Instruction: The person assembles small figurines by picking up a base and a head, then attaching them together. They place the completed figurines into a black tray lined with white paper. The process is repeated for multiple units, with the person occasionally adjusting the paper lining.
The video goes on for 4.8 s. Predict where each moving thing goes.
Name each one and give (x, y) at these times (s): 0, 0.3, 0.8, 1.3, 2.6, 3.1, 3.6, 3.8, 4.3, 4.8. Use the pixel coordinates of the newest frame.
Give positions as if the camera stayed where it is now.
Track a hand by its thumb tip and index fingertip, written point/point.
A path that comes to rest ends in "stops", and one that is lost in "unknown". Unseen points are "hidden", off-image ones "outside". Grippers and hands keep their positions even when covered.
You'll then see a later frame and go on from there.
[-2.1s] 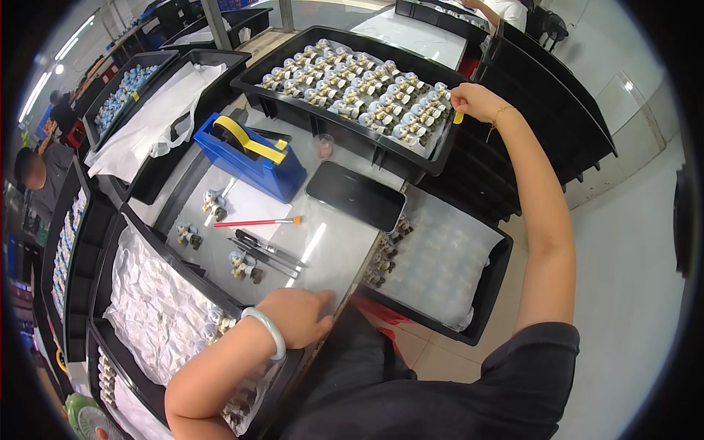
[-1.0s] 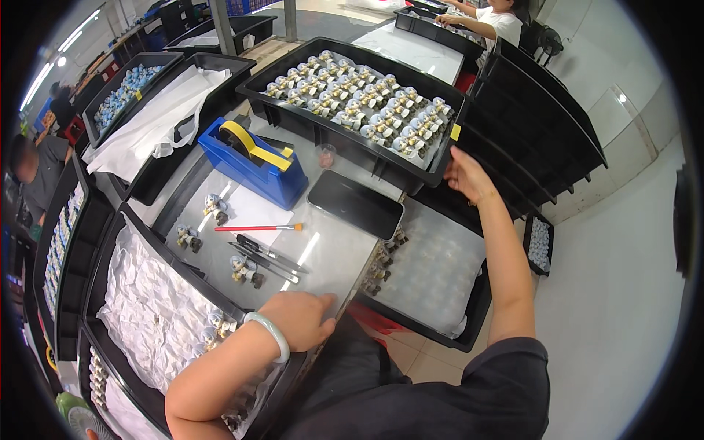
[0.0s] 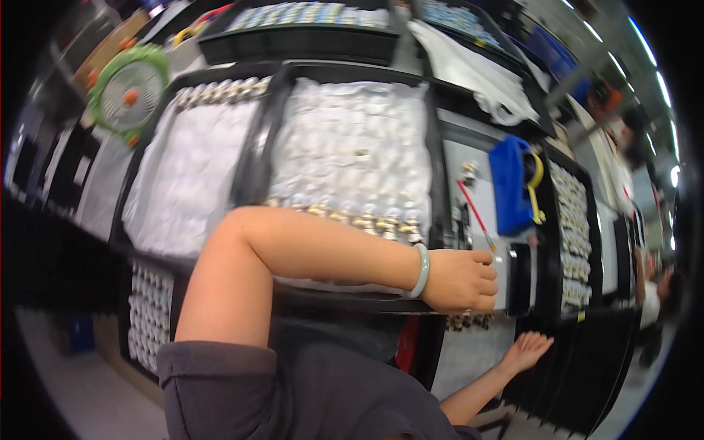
blue-haired figurine: hidden hidden hidden (280, 198) (249, 142) (242, 138) (245, 149) (249, 152) (252, 167) (257, 181)
left hand: (464, 302)/(474, 295) (334, 201)/(338, 192) (284, 215)/(288, 199) (277, 219)/(301, 176) (272, 204)/(261, 139) (267, 206)/(253, 133) (270, 209)/(260, 141) (272, 212)/(265, 145) (278, 227)/(286, 160) (279, 250)/(284, 174)
right hand: (554, 337)/(537, 349) (572, 295)/(549, 314) (545, 244)/(524, 272) (492, 248)/(476, 277) (305, 199)/(312, 205) (312, 195)/(319, 201) (313, 196)/(319, 203) (313, 197)/(318, 202) (298, 232)/(300, 207) (293, 231)/(308, 238)

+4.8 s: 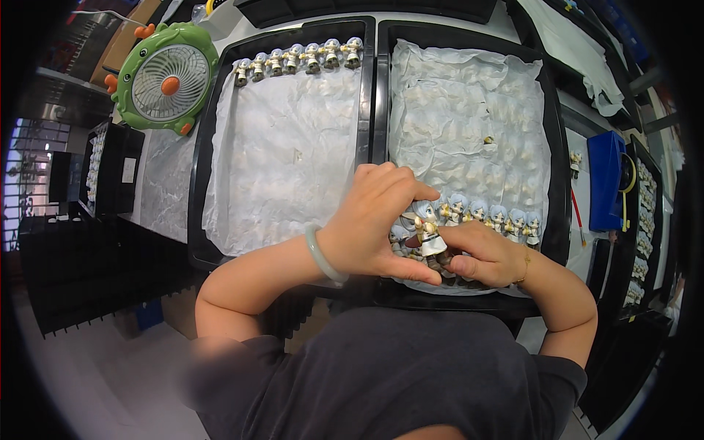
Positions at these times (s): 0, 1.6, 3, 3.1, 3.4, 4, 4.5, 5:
blue-haired figurine: (429, 234) (236, 99) stops
blue-haired figurine: (431, 215) (431, 215) (410, 200) (408, 204) (411, 225) (416, 230) (418, 237) (233, 79)
left hand: (429, 283)/(433, 197) (232, 118)/(239, 84) (390, 243)/(422, 149) (387, 263)/(422, 154) (390, 276)/(423, 173) (408, 257)/(428, 191) (414, 265)/(428, 202) (244, 89)/(224, 63)
right hand: (448, 266)/(447, 256) (447, 244)/(434, 227) (457, 246)/(483, 244) (456, 244)/(482, 243) (453, 232)/(478, 234) (450, 233)/(472, 235) (449, 233)/(472, 233) (444, 235)/(464, 235)

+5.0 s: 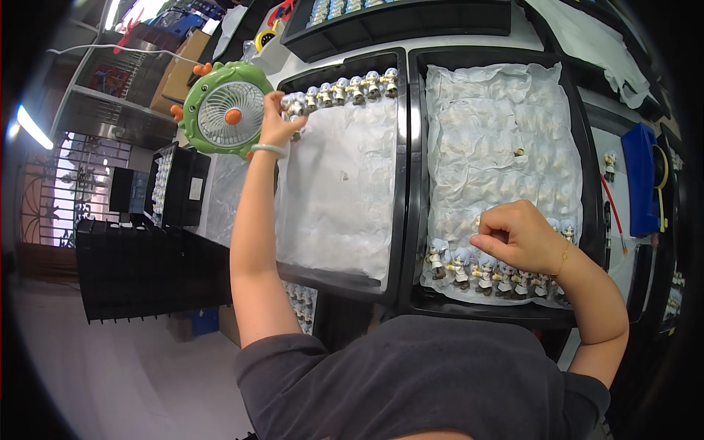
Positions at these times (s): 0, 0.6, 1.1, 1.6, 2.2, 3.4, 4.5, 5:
blue-haired figurine: (293, 109) (311, 121) stops
blue-haired figurine: hidden hidden hidden (454, 186) (428, 191) (384, 124) (318, 125) (325, 121)
left hand: (303, 118)/(283, 95) (305, 136)/(311, 108) (480, 212)/(484, 194) (444, 183)/(460, 158) (428, 236)/(436, 148) (399, 148)/(379, 102) (326, 133)/(315, 106) (479, 221)/(500, 197)
right hand: (476, 242)/(495, 243) (482, 235)/(500, 238) (495, 204)/(496, 213) (489, 216)/(492, 224) (495, 205)/(502, 214) (494, 210)/(502, 218) (506, 181)/(511, 197) (503, 177)/(503, 190)

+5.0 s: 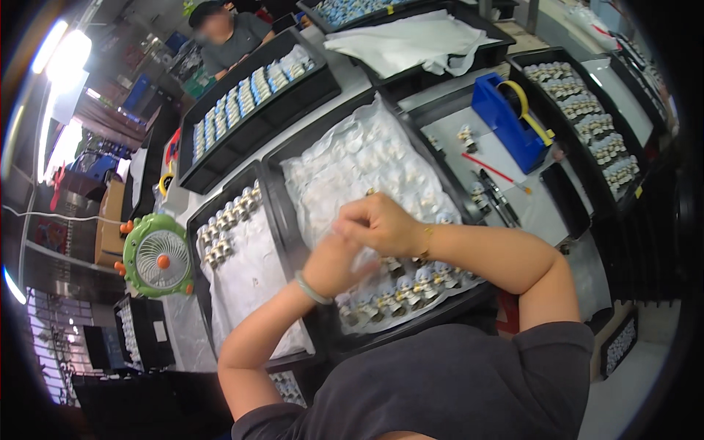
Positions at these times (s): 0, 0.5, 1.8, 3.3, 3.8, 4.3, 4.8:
blue-haired figurine: hidden hidden (306, 279) (232, 243) stops
blue-haired figurine: (412, 252) (412, 252) (412, 252) (412, 252) (366, 257) (298, 261) (265, 289)
left hand: (365, 264)/(371, 237) (350, 249)/(348, 232) (317, 295)/(281, 259) (237, 244)/(231, 212) (398, 248)/(405, 225) (284, 286)/(299, 237) (311, 318)/(280, 255)
right hand: (338, 229)/(351, 236) (333, 234)/(346, 240) (353, 231)/(367, 240) (348, 212)/(359, 225) (334, 211)/(348, 222) (337, 235)/(350, 243) (351, 224)/(364, 236)

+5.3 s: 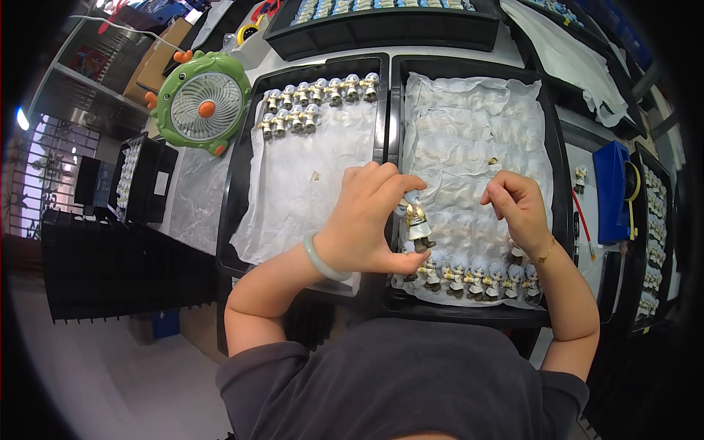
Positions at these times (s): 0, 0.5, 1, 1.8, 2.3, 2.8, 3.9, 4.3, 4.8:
blue-haired figurine: (416, 222) (315, 104) (324, 117) stops
blue-haired figurine: hidden hidden hidden hidden (421, 188) (397, 192) (418, 222) (371, 133) (331, 121)
left hand: (412, 249)/(423, 189) (327, 112)/(307, 92) (323, 135)/(329, 101) (473, 214)/(488, 201) (400, 177)/(419, 155) (392, 234)/(388, 156) (424, 248)/(422, 194) (379, 159)/(372, 113) (323, 137)/(335, 101)
right hand: (490, 185)/(487, 204) (476, 190)/(478, 207) (484, 187)/(484, 206) (487, 158)/(476, 177) (478, 173)/(466, 194) (466, 174)/(461, 190) (486, 191)/(482, 210) (484, 184)/(482, 203) (466, 180)/(463, 193)

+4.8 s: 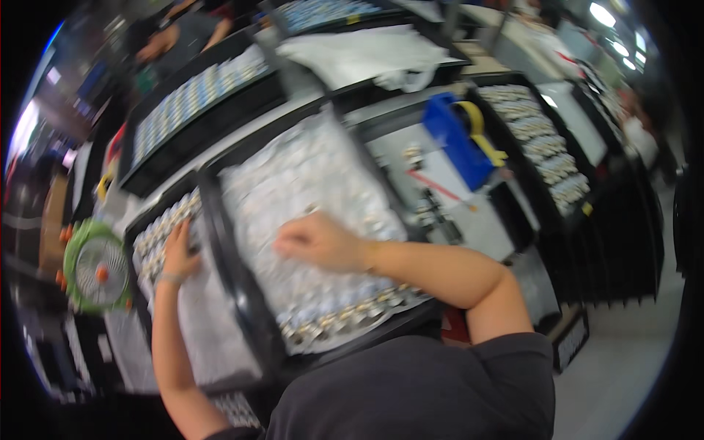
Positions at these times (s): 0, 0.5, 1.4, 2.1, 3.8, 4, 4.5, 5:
blue-haired figurine: hidden hidden (243, 267) (247, 302) (205, 224) stops
left hand: (192, 253)/(187, 219) (371, 267)/(383, 245) (229, 287)/(243, 241) (268, 333)/(233, 270) (204, 259)/(198, 233) (208, 279)/(206, 268) (215, 287)/(212, 271) (221, 286)/(218, 269)
right hand: (277, 247)/(286, 256) (279, 271)/(289, 268) (281, 288)/(288, 283) (301, 254)/(306, 258) (350, 296)/(418, 224) (369, 381)/(454, 409) (289, 275)/(267, 244) (292, 249)/(282, 224)

